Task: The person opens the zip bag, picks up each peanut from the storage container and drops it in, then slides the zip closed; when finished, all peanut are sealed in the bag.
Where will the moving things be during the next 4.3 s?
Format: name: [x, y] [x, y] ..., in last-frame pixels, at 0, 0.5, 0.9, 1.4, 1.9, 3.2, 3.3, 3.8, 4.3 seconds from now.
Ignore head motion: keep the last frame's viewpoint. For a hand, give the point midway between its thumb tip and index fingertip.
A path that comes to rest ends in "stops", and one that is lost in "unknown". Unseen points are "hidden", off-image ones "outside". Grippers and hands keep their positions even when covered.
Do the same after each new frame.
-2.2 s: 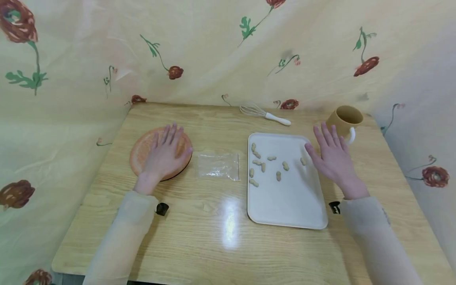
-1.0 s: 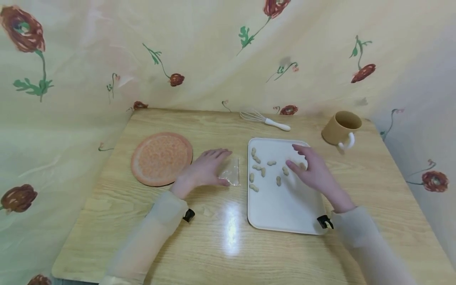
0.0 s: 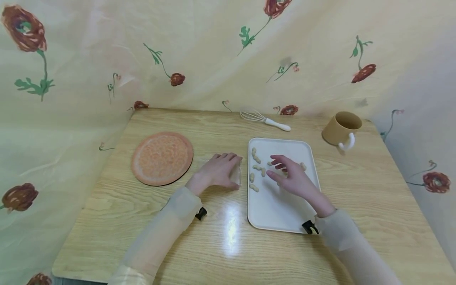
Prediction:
clear plastic zip bag: [225, 172] [231, 169] [234, 171] [236, 173] [235, 174] [233, 174] stops
left hand: [249, 171] [255, 167] [258, 170] [260, 172] [261, 172] [257, 169] [257, 170] [253, 173] [251, 173]
right hand: [277, 165] [271, 167] [263, 167] [259, 171] [258, 171] [256, 174] [256, 175] [253, 178] [252, 177]

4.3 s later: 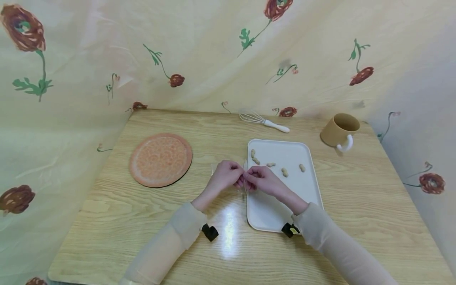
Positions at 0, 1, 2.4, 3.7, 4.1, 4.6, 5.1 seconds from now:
left hand: [251, 174] [248, 174] [236, 176] [251, 177] [249, 174] [249, 170] [249, 169]
right hand: [252, 178] [251, 177] [260, 177] [256, 180] [266, 172] [305, 164] [309, 169]

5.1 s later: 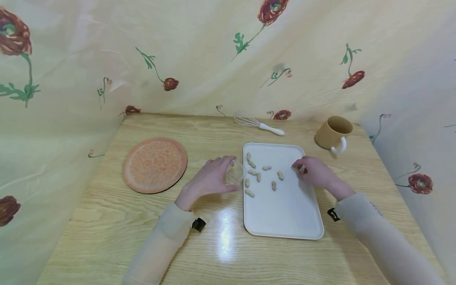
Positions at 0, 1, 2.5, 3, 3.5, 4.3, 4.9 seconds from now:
peanut in shell: [297, 171] [256, 167] hidden hidden hidden hidden hidden
peanut in shell: [281, 176] [281, 176] [281, 176] [281, 176] [280, 176] [258, 171] [242, 176]
right hand: [304, 171] [263, 168] [278, 164] [286, 176] [286, 177] [264, 173] [249, 178]

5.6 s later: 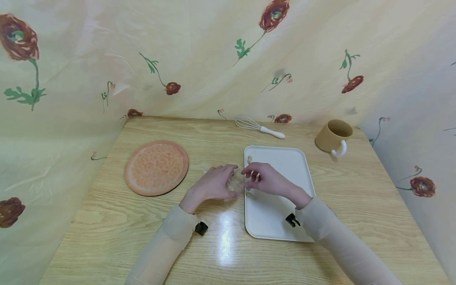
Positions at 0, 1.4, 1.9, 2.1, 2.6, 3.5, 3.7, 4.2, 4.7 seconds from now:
peanut in shell: [268, 171] [268, 171] [267, 170] [264, 170] [250, 175] [236, 182] [235, 181] hidden hidden
right hand: [251, 181] [277, 172] [276, 171] [272, 170] [259, 175] [247, 182] [246, 182] [257, 179] [277, 180]

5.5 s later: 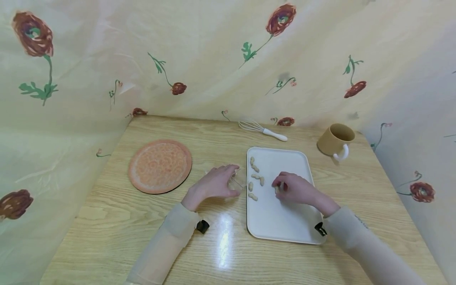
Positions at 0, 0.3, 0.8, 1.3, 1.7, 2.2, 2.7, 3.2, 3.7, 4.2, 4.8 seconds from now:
peanut in shell: [277, 189] [275, 186] [263, 180] [250, 178] [244, 180] [244, 180] hidden hidden hidden hidden hidden
peanut in shell: [261, 181] [261, 181] [261, 181] [261, 181] [261, 181] [261, 181] [261, 181] [261, 181] [261, 181] [263, 179] [260, 171]
right hand: [282, 191] [280, 188] [268, 181] [256, 180] [252, 181] [253, 181] [262, 175] [278, 173] [269, 181] [268, 182] [267, 174]

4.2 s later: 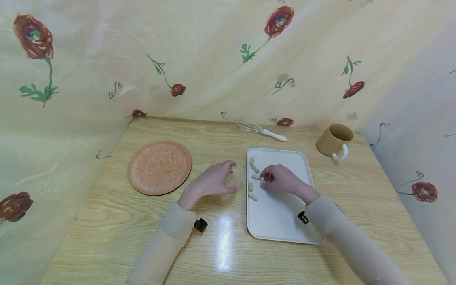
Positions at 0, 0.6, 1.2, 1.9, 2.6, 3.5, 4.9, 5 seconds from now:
peanut in shell: [262, 180] [260, 171] [245, 174] [242, 176] hidden hidden hidden hidden
peanut in shell: [252, 162] [252, 162] [252, 162] [252, 162] [252, 162] [253, 158] [248, 168] [246, 172]
right hand: [268, 182] [266, 174] [252, 176] [250, 178] [265, 170] [259, 157] [257, 167] [256, 170]

